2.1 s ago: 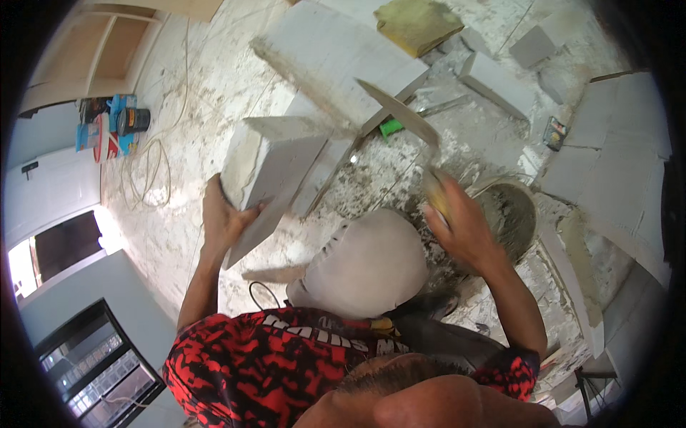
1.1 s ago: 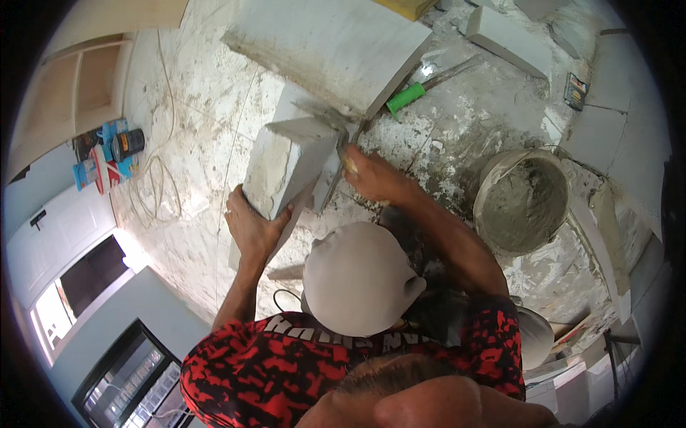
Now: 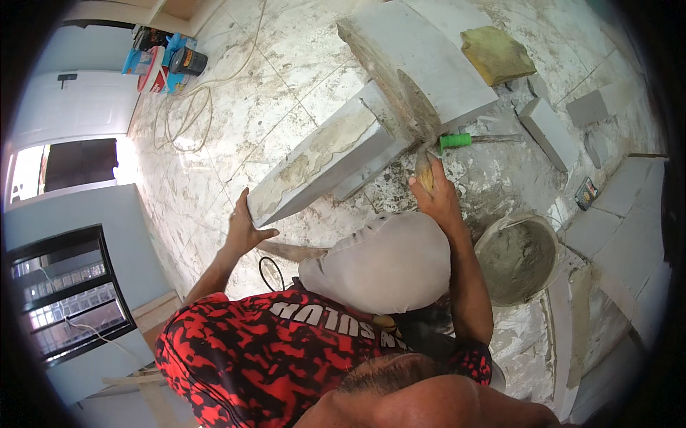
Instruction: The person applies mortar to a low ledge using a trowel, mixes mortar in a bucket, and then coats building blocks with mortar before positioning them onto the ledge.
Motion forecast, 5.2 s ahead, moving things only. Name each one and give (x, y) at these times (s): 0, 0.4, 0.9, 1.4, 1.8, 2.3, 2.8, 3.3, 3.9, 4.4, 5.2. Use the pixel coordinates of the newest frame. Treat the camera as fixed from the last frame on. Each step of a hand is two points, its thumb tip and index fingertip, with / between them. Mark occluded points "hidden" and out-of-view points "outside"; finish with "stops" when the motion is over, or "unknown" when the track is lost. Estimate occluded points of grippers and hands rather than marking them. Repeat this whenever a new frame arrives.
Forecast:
large grey concrete block: (322, 166) (318, 145) (325, 152) (312, 173) (317, 159) (311, 159) (315, 159) (315, 163) (311, 162) (309, 160) (309, 156)
trowel with wooden handle: (421, 123) (434, 120) (512, 104) (355, 117) (378, 136) (351, 100) (332, 103) (331, 121) (320, 118) (308, 106) (366, 106)
left hand: (278, 226)/(248, 186) (256, 196)/(229, 149) (283, 157)/(240, 100) (297, 167)/(241, 122) (299, 163)/(242, 123) (303, 165)/(240, 137) (307, 153)/(243, 135) (305, 149)/(244, 133) (302, 148)/(244, 136) (299, 151)/(242, 141) (289, 158)/(235, 149)
right hand: (413, 181)/(426, 157) (422, 167)/(436, 144) (489, 186)/(509, 146) (394, 203)/(395, 153) (396, 198)/(399, 165) (385, 188)/(384, 144) (374, 188)/(368, 147) (374, 191)/(376, 158) (369, 195)/(364, 157) (359, 183)/(359, 143) (380, 175)/(380, 152)

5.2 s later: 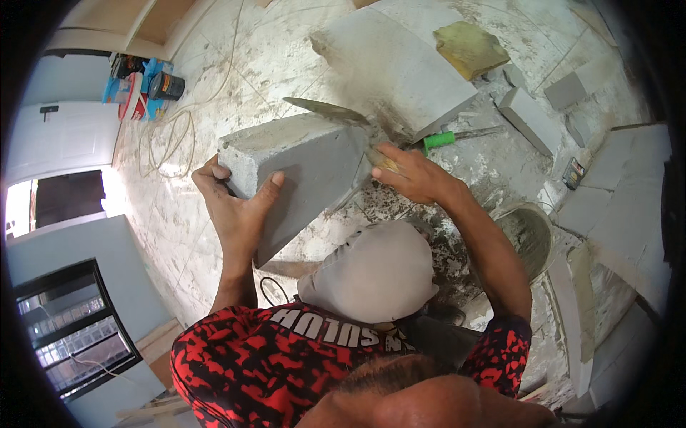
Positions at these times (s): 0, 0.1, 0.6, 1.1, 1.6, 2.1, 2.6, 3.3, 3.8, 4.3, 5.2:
large grey concrete block: (298, 173) (295, 176) (301, 168) (294, 173) (290, 172) (291, 167) (281, 170) (294, 163) (304, 164) (339, 173) (576, 382)
trowel with wooden handle: (348, 118) (319, 131) (374, 119) (332, 133) (361, 131) (377, 124) (333, 123) (430, 94) (530, 266) (513, 249) (522, 270)
left hand: (279, 177)/(225, 174) (274, 178)/(220, 174) (274, 177)/(221, 172) (264, 183)/(213, 177) (254, 184)/(205, 179) (242, 186)/(197, 178) (253, 170)/(206, 168) (257, 156)/(202, 132) (265, 158)/(215, 117) (238, 213)/(176, 83) (565, 414)/(626, 349)
right hand: (370, 184)/(366, 161) (362, 190)/(359, 164) (377, 173)/(376, 146) (363, 173)/(364, 148) (369, 182)/(371, 158) (384, 163)/(389, 150) (370, 178)/(364, 143) (433, 160)/(444, 132) (537, 318)/(547, 297) (500, 270)/(507, 252) (541, 407)/(559, 383)

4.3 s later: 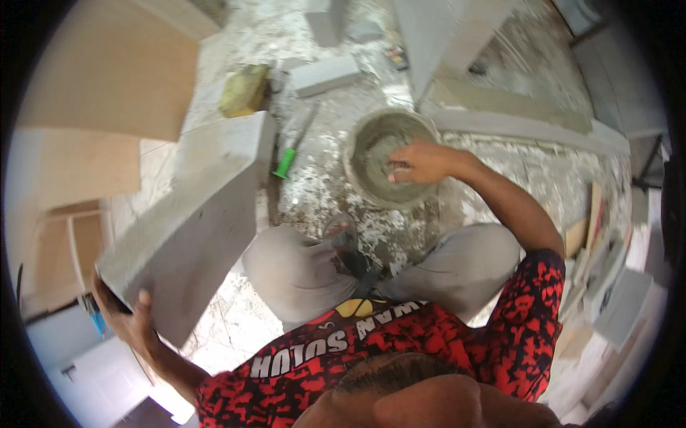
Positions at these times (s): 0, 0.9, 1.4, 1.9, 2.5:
large grey concrete block: (188, 246) (563, 146) (574, 238) (540, 220) (521, 234)
trowel with wooden handle: (391, 158) (418, 161) (432, 162) stops
left hand: (141, 293)/(98, 264) (560, 175)/(510, 43) (492, 242)/(499, 212) (472, 219)/(472, 213) (487, 237)/(484, 231)
right hand: (393, 182)/(389, 166) (587, 206)/(576, 172) (593, 274)/(604, 265) (572, 231)/(587, 235) (554, 243)/(555, 246)

